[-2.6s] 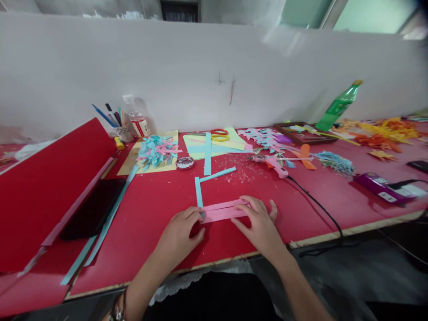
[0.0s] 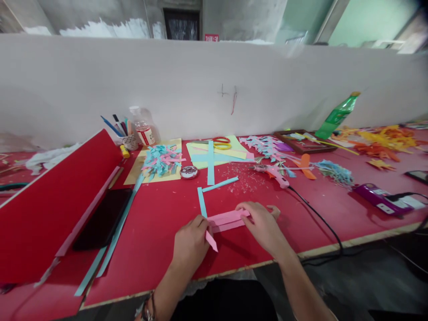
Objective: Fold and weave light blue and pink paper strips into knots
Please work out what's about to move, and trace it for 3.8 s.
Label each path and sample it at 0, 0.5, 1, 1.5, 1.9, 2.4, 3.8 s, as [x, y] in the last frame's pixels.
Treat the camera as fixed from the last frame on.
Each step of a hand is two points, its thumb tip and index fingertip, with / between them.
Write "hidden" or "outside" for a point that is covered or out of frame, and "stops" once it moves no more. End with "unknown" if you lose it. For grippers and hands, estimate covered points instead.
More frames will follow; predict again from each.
right hand: [246, 214]/[236, 210] [234, 207]/[230, 207] [210, 212]/[210, 211] [214, 210]/[212, 209] [245, 210]/[242, 207] [224, 232]/[213, 223] [232, 225]/[226, 216]

